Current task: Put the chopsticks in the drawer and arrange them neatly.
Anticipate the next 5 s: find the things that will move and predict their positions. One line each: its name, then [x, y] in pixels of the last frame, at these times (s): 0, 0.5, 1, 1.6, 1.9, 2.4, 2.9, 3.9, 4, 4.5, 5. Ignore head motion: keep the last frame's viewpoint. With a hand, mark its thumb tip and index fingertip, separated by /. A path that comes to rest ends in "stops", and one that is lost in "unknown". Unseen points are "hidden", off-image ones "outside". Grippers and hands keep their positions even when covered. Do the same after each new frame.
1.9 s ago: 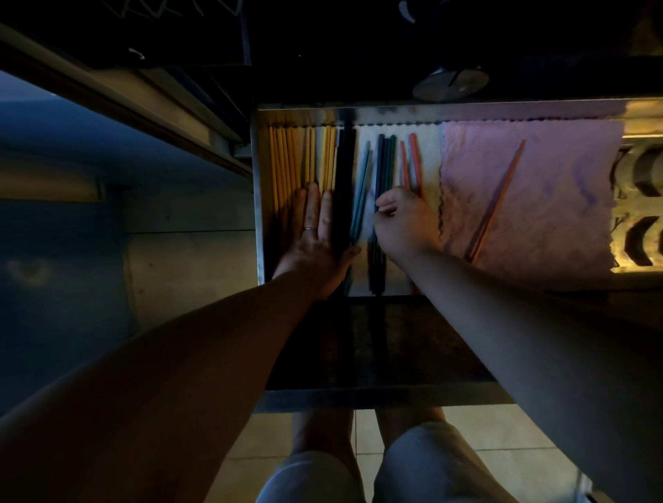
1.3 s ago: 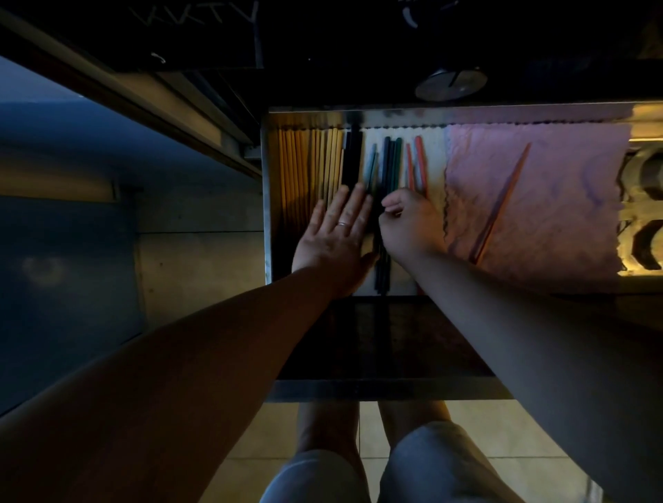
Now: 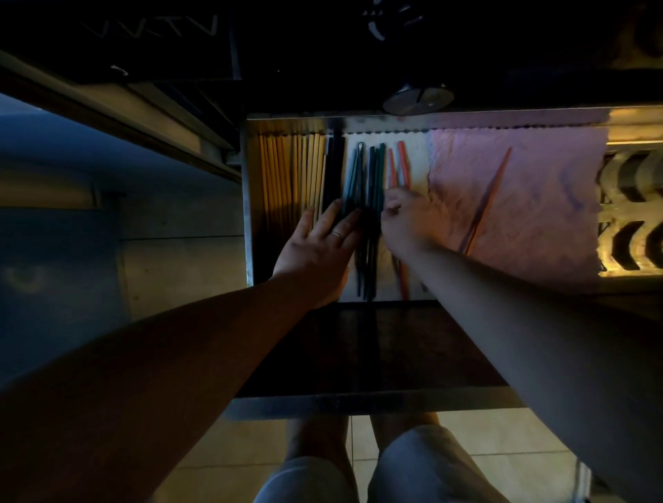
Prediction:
dark blue chopstick pair: [368, 220] [362, 220] [357, 220] [356, 220] [355, 220] [355, 221] [350, 211] stops
dark green chopstick pair: [377, 218] [371, 217] [364, 218] [366, 219] [363, 219] [363, 219] [357, 207] stops
red chopstick: [401, 218] [401, 218] [401, 218] [401, 218] [401, 218] [401, 218] [403, 220] [376, 229] [373, 227] [374, 227] [371, 220]
red chopstick: [412, 215] [412, 215] [412, 215] [412, 215] [412, 215] [412, 215] [412, 215] [398, 213] [398, 215] [402, 226] [390, 220]
orange-red chopstick pair: [485, 206] [485, 206] [485, 206] [485, 206] [485, 206] [485, 206] [488, 206] [434, 213] [424, 212] [411, 214] [425, 211]
left hand: [352, 259]/[366, 213] [346, 256]/[360, 210] [349, 256]/[356, 205] [341, 248]/[354, 196] [338, 246]/[351, 193] [358, 247]/[367, 200] [419, 231]/[399, 216] [402, 231]/[386, 224] [406, 231]/[386, 224] [386, 238]/[380, 217] [391, 253]/[397, 205]
right hand: [388, 210]/[382, 194] [381, 202]/[376, 192] [377, 203]/[372, 202] [374, 203]/[370, 192] [371, 203]/[363, 194] [381, 206]/[367, 204] [454, 215]/[443, 205] [433, 215]/[428, 219] [420, 217]/[415, 220] [408, 218]/[404, 214] [423, 213]/[420, 211]

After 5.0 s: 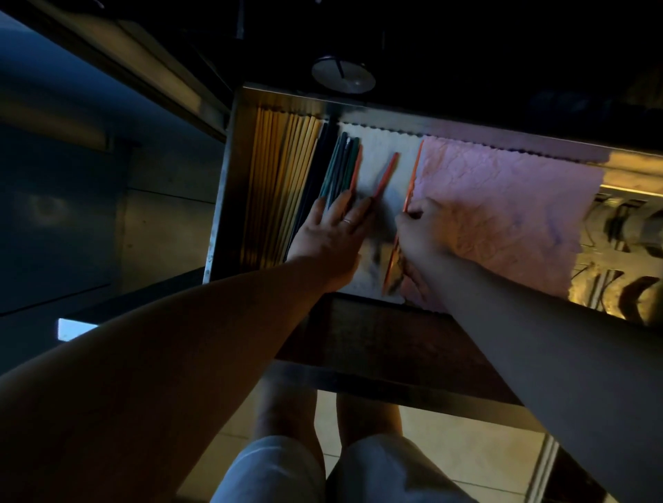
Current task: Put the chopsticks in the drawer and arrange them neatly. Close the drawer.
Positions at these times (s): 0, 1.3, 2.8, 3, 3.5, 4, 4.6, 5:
metal drawer: [443, 261] [443, 261] [443, 261] [443, 261] [443, 261] [513, 256] [527, 200] [541, 158]
red chopstick: [347, 211] [349, 211] [352, 187] stops
red chopstick: [367, 216] [354, 215] [356, 187] stops
orange-red chopstick pair: [404, 215] [368, 211] [360, 188] stops
left hand: [360, 247]/[376, 201] [342, 238]/[348, 190] [317, 450]/[316, 321] outside/[347, 413] [355, 471]/[360, 439] [269, 397]/[351, 374] [295, 265]/[359, 283] [391, 201]/[395, 215]
right hand: [400, 216]/[399, 213] [370, 210]/[363, 216] [378, 433]/[419, 346] outside/[456, 445] outside/[530, 463] outside/[545, 408] outside/[603, 319] outside/[658, 235]

